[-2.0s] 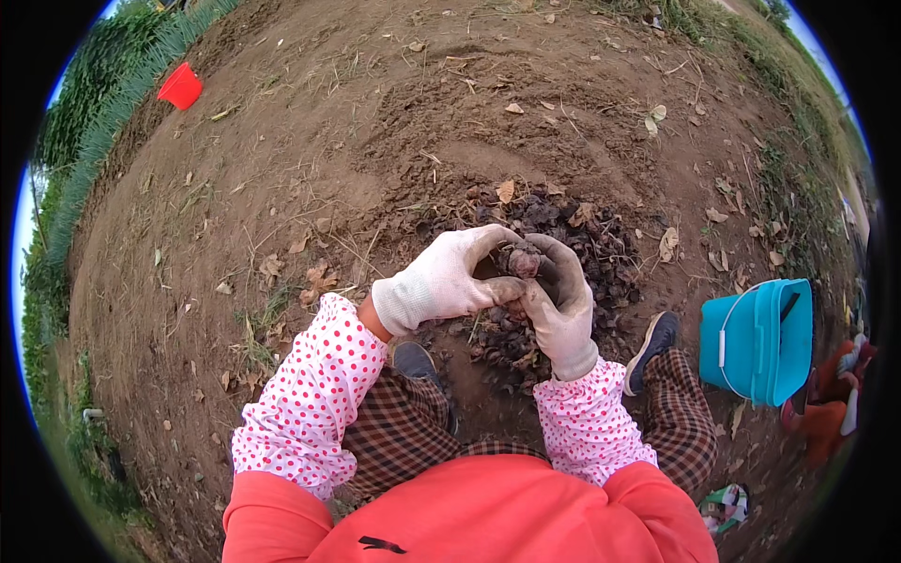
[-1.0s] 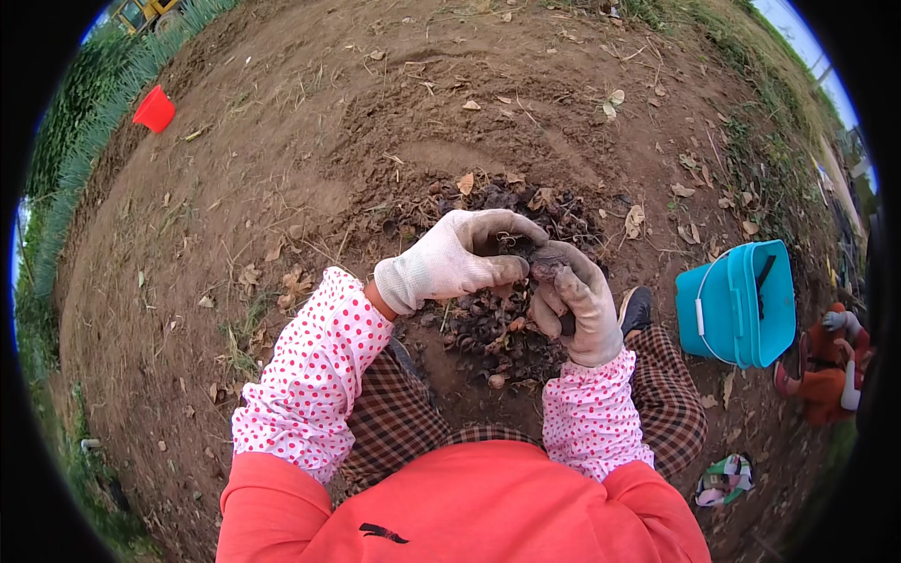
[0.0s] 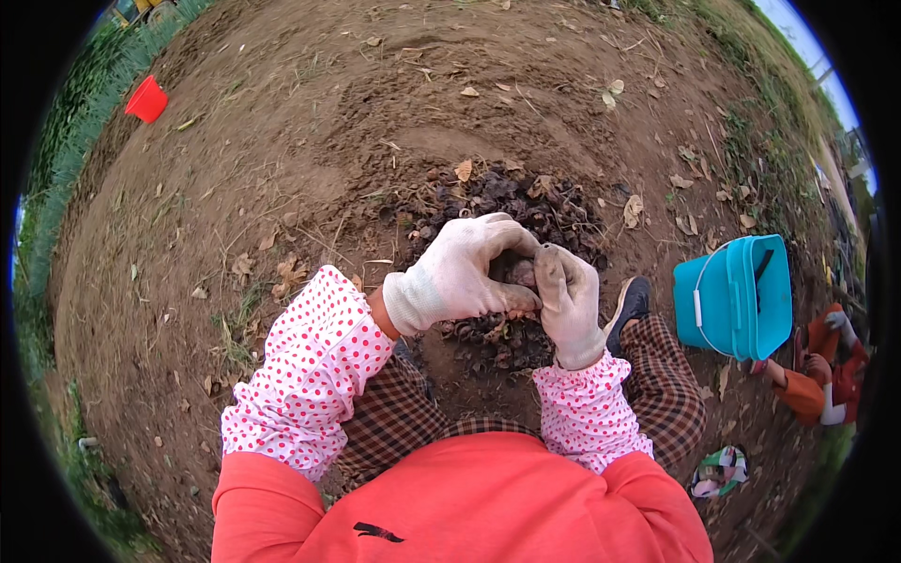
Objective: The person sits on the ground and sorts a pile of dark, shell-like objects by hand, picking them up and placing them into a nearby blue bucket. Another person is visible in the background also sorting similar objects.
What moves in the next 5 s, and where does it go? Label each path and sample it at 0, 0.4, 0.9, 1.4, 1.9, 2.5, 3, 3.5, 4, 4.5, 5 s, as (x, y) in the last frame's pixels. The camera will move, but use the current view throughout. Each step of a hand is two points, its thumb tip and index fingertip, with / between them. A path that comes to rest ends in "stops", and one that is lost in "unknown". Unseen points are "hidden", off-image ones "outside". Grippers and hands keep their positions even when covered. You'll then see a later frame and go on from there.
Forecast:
light brown walnut: (522, 274) (532, 271) (519, 237) (533, 261) (534, 247) (578, 283) hidden hidden hidden (557, 272) (560, 274)
left hand: (530, 304)/(536, 253) (546, 282)/(546, 253) (518, 260)/(531, 215) (537, 291)/(539, 235) (528, 260)/(540, 221) (526, 223)/(524, 214) (557, 278)/(549, 281) (521, 252)/(540, 276) (512, 243)/(558, 294) (530, 246)/(564, 246) (551, 273)/(554, 244)
right hand: (539, 249)/(527, 273) (573, 237)/(545, 269) (576, 254)/(541, 258) (546, 263)/(546, 261) (585, 237)/(577, 235) (616, 226)/(584, 224) (584, 291)/(543, 241) (511, 305)/(525, 236) (535, 286)/(537, 249) (543, 286)/(567, 223) (549, 273)/(565, 230)

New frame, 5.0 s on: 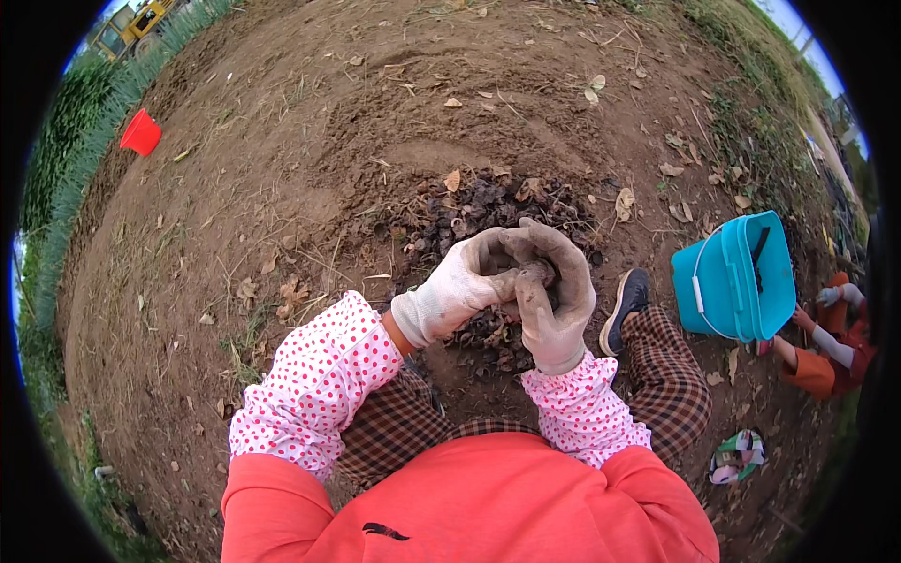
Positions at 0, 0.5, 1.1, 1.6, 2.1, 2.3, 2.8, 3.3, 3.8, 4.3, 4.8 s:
light brown walnut: (539, 273) hidden hidden hidden (554, 284) (558, 287) (558, 286) (558, 285) (558, 284) (523, 286) (512, 288)
dark-husked walnut: hidden hidden hidden hidden (513, 261) (510, 270) (520, 283) (523, 276) (526, 268) (528, 260) (524, 257)
left hand: (530, 273)/(534, 245) (554, 358)/(537, 223) (555, 333)/(524, 244) (522, 317)/(539, 269) (523, 294)/(519, 242) (523, 303)/(510, 253) (526, 328)/(531, 253) (545, 351)/(527, 265) (534, 332)/(532, 236) (533, 316)/(534, 233) (523, 304)/(516, 236)
right hand: (527, 273)/(539, 229) (563, 270)/(523, 245) (534, 253)/(510, 254) (568, 240)/(518, 235) (565, 243)/(555, 225) (561, 251)/(562, 220) (546, 249)/(515, 251) (545, 262)/(512, 289) (587, 237)/(545, 231) (562, 252)/(526, 233) (497, 301)/(524, 229)

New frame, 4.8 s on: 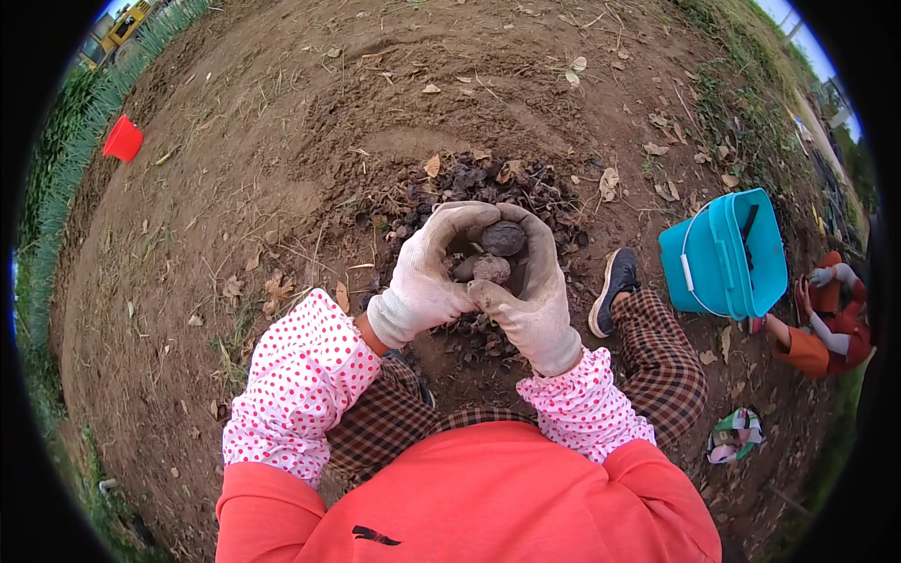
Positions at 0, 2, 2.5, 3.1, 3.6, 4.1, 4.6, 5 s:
dark-husked walnut: (503, 238) (522, 241) (708, 245) hidden hidden hidden hidden hidden
left hand: (504, 287)/(493, 217) (479, 268)/(489, 243) (468, 278)/(476, 249) (468, 253)/(473, 232) (467, 256)/(468, 241) (463, 252)/(468, 238) (468, 262)/(467, 250) (475, 262)/(473, 252)
right hand: (474, 284)/(501, 209) (502, 249)/(514, 223) (718, 236)/(716, 239) (708, 228)/(701, 229) (521, 326)/(526, 324) (560, 339)/(571, 362) (525, 307)/(529, 323) (586, 283)/(593, 277)

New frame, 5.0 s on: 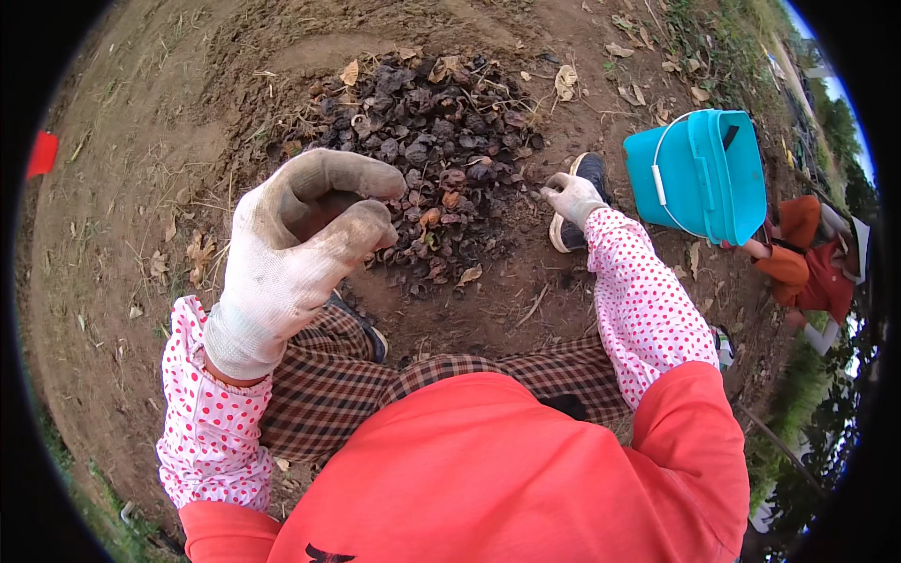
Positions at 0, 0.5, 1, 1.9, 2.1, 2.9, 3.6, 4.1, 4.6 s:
left hand: (388, 207)/(389, 184) (384, 213)/(390, 178) (384, 216)/(389, 183) (290, 158)/(317, 135) (294, 154)/(323, 126) (243, 150)/(279, 115) (277, 144)/(306, 119) (273, 148)/(298, 122) (278, 155)/(304, 126)
right hand: (545, 193)/(552, 186) (616, 229)/(620, 223) (612, 272)/(611, 265) (433, 307)/(421, 279) (416, 253)/(416, 220) (445, 271)/(439, 253) (441, 216)/(447, 194) (445, 220)/(451, 207) (444, 211)/(447, 198)

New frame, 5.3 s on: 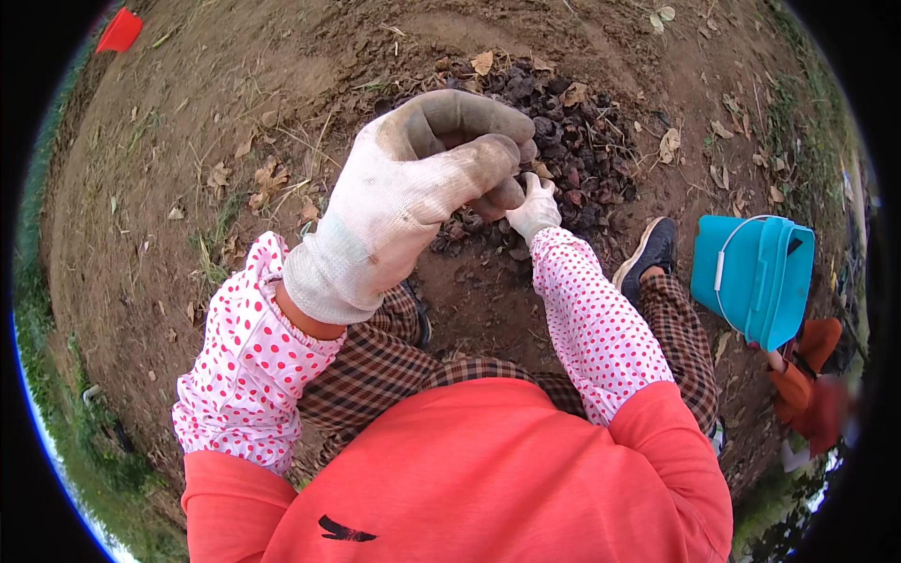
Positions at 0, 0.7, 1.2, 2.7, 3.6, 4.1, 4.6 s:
handful of dark walnuts: hidden hidden hidden hidden (583, 198) (566, 186) hidden
left hand: (507, 146)/(518, 129) (520, 153)/(523, 138) (522, 151)/(527, 139) (527, 166)/(525, 150) (491, 137)/(501, 126) (508, 144)/(515, 133) (508, 140)/(515, 131)
right hand: (505, 208)/(527, 175) (496, 207)/(519, 171) (510, 215)/(520, 196) (776, 293)/(771, 289) (568, 206)/(594, 191) (556, 192)/(569, 169) (539, 199)/(551, 177)

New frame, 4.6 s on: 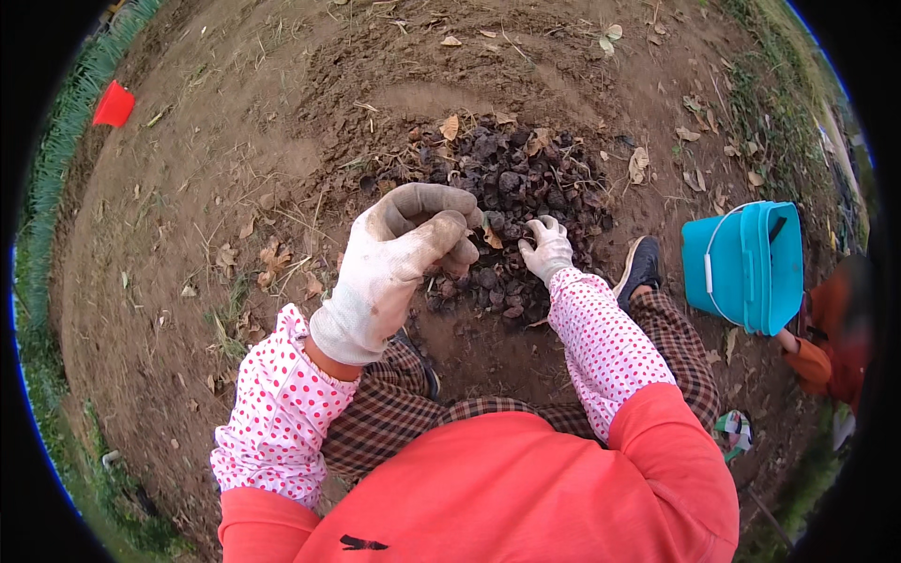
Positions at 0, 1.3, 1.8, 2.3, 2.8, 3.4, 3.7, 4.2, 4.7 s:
handful of dark walnuts: hidden hidden hidden hidden hidden (531, 252) (561, 264) (548, 289) (713, 234)
left hand: (456, 216)/(465, 203) (469, 225)/(477, 211) (482, 235)/(486, 224) (485, 232)/(490, 219) (488, 235)/(493, 222) (486, 230)/(490, 219) (487, 235)/(491, 221) (486, 230)/(489, 215) (473, 225)/(476, 213)
right hand: (521, 245)/(530, 223) (503, 266)/(515, 229) (514, 265)/(522, 236) (530, 276)/(543, 236) (509, 264)/(529, 230) (521, 260)/(528, 241) (558, 239)/(562, 224) (551, 254)/(548, 242) (732, 209)/(726, 208)

